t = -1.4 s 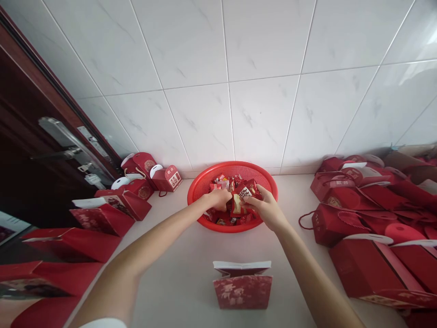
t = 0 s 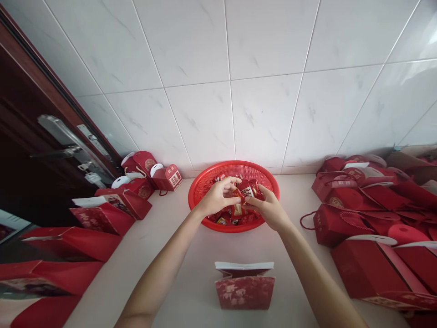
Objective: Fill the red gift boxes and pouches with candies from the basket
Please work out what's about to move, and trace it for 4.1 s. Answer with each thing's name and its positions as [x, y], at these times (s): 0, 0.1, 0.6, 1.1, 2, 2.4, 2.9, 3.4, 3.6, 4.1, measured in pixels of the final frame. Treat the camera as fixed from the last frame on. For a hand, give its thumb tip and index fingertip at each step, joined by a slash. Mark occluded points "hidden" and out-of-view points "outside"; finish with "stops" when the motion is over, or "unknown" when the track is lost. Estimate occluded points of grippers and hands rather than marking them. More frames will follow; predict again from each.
bunch of red wrapped candies: [249, 191] [249, 192] [251, 192] [250, 193] [250, 192] [250, 192] [253, 191] [257, 188] [259, 188] [265, 187]
left hand: [240, 200]/[242, 184] [242, 201]/[243, 185] [221, 212]/[222, 210] [220, 210]/[222, 208] [225, 192]/[232, 190] [218, 193]/[225, 192] [215, 180]/[221, 176] [234, 185]/[240, 181] [241, 180]/[246, 176] [233, 199]/[236, 181]
right hand: [244, 196]/[244, 189] [244, 196]/[244, 188] [244, 195]/[246, 189] [244, 196]/[245, 189] [243, 195]/[245, 188] [243, 195]/[245, 189] [247, 192]/[250, 188] [253, 186]/[256, 186] [255, 185]/[256, 184] [264, 181]/[266, 183]

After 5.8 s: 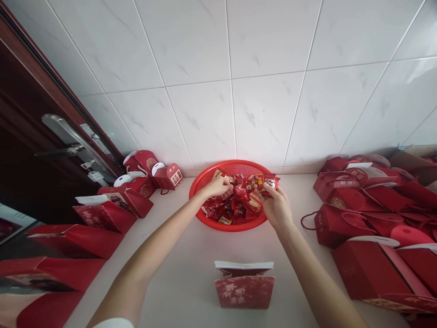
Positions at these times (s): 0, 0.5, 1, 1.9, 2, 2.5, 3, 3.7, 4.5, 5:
bunch of red wrapped candies: [266, 186] [266, 186] [266, 186] [257, 187] [257, 188] [269, 196] [257, 202] [266, 202] stops
red snack packet with gold pattern: hidden hidden [247, 186] [241, 192] [239, 194] [240, 207] [240, 215] [237, 218] [238, 222] [235, 217]
left hand: [235, 187]/[230, 196] [244, 222]/[253, 229] [239, 196]/[248, 192] [240, 189]/[239, 194] [235, 189]/[234, 195] [233, 198]/[224, 216] [232, 206]/[231, 219] [231, 203]/[230, 220] [240, 209]/[242, 206] [247, 216]/[246, 203]
right hand: [262, 182]/[266, 182] [262, 182]/[266, 182] [263, 181]/[267, 182] [253, 189]/[253, 184] [254, 191]/[253, 184] [261, 204]/[261, 190] [250, 208]/[249, 201] [254, 207]/[257, 196] stops

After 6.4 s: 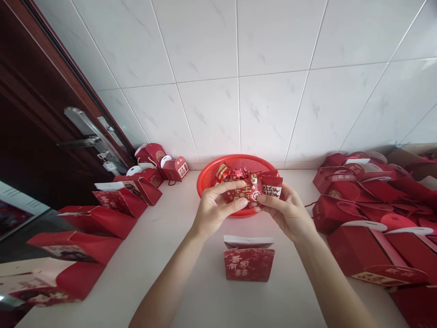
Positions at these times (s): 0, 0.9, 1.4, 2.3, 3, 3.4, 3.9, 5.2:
red floral gift pouch: [249, 261] [249, 261] [249, 261] [249, 261] [249, 261] [247, 257] [246, 230] [245, 232]
bunch of red wrapped candies: [270, 187] [265, 194] [271, 197] [276, 193] [278, 192] [278, 194] [282, 195] [272, 202]
red snack packet with gold pattern: [242, 192] [236, 203] [234, 204] [234, 205] [202, 230] [205, 253] [216, 234] [216, 232]
left hand: [248, 199]/[246, 183] [243, 192]/[244, 202] [243, 193]/[243, 200] [242, 192]/[242, 204] [222, 225]/[221, 231] [234, 241]/[236, 255] [242, 215]/[237, 232] [240, 231]/[238, 218]
right hand: [258, 196]/[260, 187] [251, 205]/[252, 194] [263, 184]/[262, 192] [257, 199]/[263, 198] [257, 200]/[265, 199] [258, 201]/[264, 199] [262, 203]/[270, 199] [260, 198]/[264, 195]

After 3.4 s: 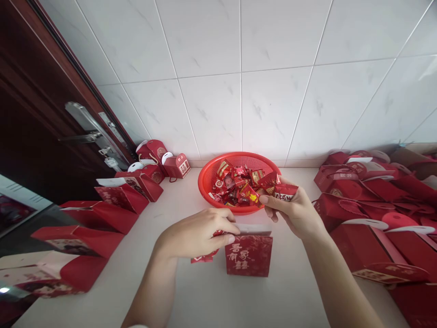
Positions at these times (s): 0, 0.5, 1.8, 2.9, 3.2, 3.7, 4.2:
red floral gift pouch: [249, 252] [248, 226] [246, 228] [246, 230] stops
bunch of red wrapped candies: [281, 190] [284, 192] [274, 199] [251, 219] hidden hidden hidden
red snack packet with gold pattern: [207, 248] [217, 230] stops
left hand: [235, 237]/[237, 250] [244, 212]/[238, 229] [242, 227]/[239, 215] [239, 226]/[244, 215] [242, 226]/[241, 213] [242, 226]/[242, 214] [240, 224]/[242, 218]
right hand: [260, 198]/[266, 195] [264, 200]/[272, 195] [262, 194]/[266, 191] [252, 213]/[234, 212] [261, 200]/[257, 196] [250, 201]/[248, 199] [249, 208]/[236, 209]

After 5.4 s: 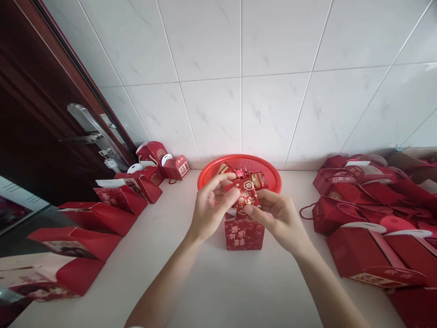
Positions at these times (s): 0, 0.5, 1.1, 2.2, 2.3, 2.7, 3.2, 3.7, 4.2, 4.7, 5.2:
red snack packet with gold pattern: [244, 194] [245, 193] [246, 189] [246, 196] [248, 198] [254, 191] [249, 203] [247, 223] [244, 229] hidden hidden
left hand: [240, 188]/[237, 177] [248, 195]/[246, 201] [242, 189]/[244, 195] [246, 193]/[245, 188] [247, 195]/[244, 184] [234, 210]/[236, 215] [238, 226]/[248, 211] [233, 250]/[251, 214] [234, 242]/[249, 211] [235, 239]/[247, 211] [233, 209]/[243, 196]
right hand: [242, 209]/[244, 207] [248, 205]/[249, 203] [252, 203]/[252, 207] [253, 204]/[251, 205] [253, 204]/[253, 204] [263, 194]/[266, 193] [255, 207]/[258, 206] [256, 224]/[254, 226] [260, 222]/[260, 235] unknown

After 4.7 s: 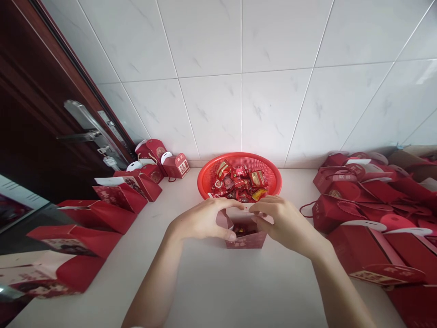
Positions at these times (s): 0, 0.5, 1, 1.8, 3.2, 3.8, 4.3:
red floral gift pouch: [245, 231] [244, 226] [247, 225] [252, 225] [253, 227] [256, 224] [252, 220]
left hand: [235, 237]/[247, 210] [233, 207]/[243, 194] [235, 216]/[236, 207] [233, 189]/[235, 183] [237, 193]/[238, 188] [240, 194]/[240, 183] [242, 194]/[239, 193]

